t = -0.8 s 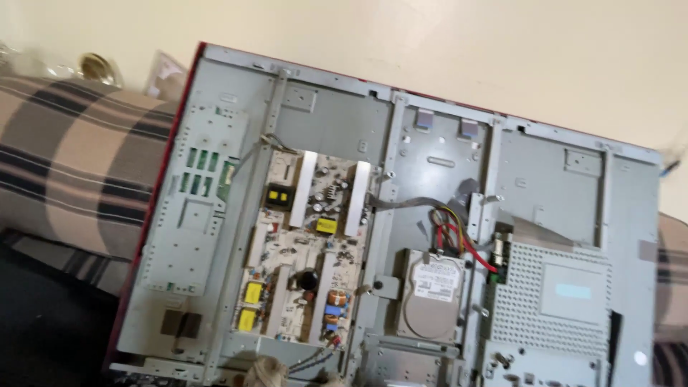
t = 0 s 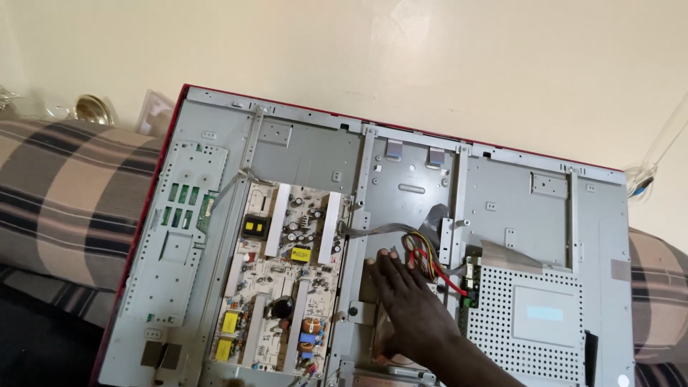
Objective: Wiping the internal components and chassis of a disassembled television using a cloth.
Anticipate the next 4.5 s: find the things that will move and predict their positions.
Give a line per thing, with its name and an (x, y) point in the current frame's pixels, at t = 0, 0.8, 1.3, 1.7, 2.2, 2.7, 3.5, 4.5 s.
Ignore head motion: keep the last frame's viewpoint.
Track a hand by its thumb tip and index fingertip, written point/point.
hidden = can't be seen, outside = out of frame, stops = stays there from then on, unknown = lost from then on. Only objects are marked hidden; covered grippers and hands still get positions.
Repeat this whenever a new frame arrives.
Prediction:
beige cleaning cloth: hidden (315, 212) (340, 214) (302, 245) (284, 202) (260, 179) (284, 217) (239, 333)
left hand: (263, 360)/(263, 377) (329, 253)/(331, 217) (323, 251)/(341, 208) (293, 253)/(295, 233) (282, 233)/(282, 198) (269, 185)/(247, 179) (266, 246)/(289, 213) (285, 224)/(301, 205)
right hand: (381, 355)/(371, 267) (383, 357)/(387, 267) (383, 351)/(385, 266) (389, 354)/(383, 266) (388, 350)/(379, 268) (382, 360)/(378, 268) (388, 347)/(379, 268) (397, 335)/(376, 269)

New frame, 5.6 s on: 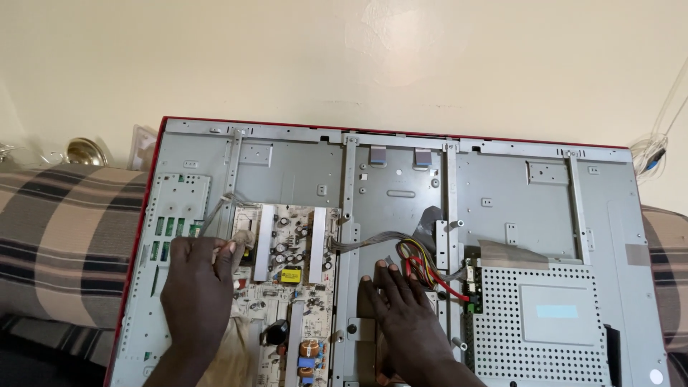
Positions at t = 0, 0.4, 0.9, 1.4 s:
beige cleaning cloth: (233, 344) (264, 226) (257, 286) (264, 256)
left hand: (230, 248)/(220, 248) (262, 228)/(258, 225) (262, 297)/(252, 289) (265, 261)/(254, 259)

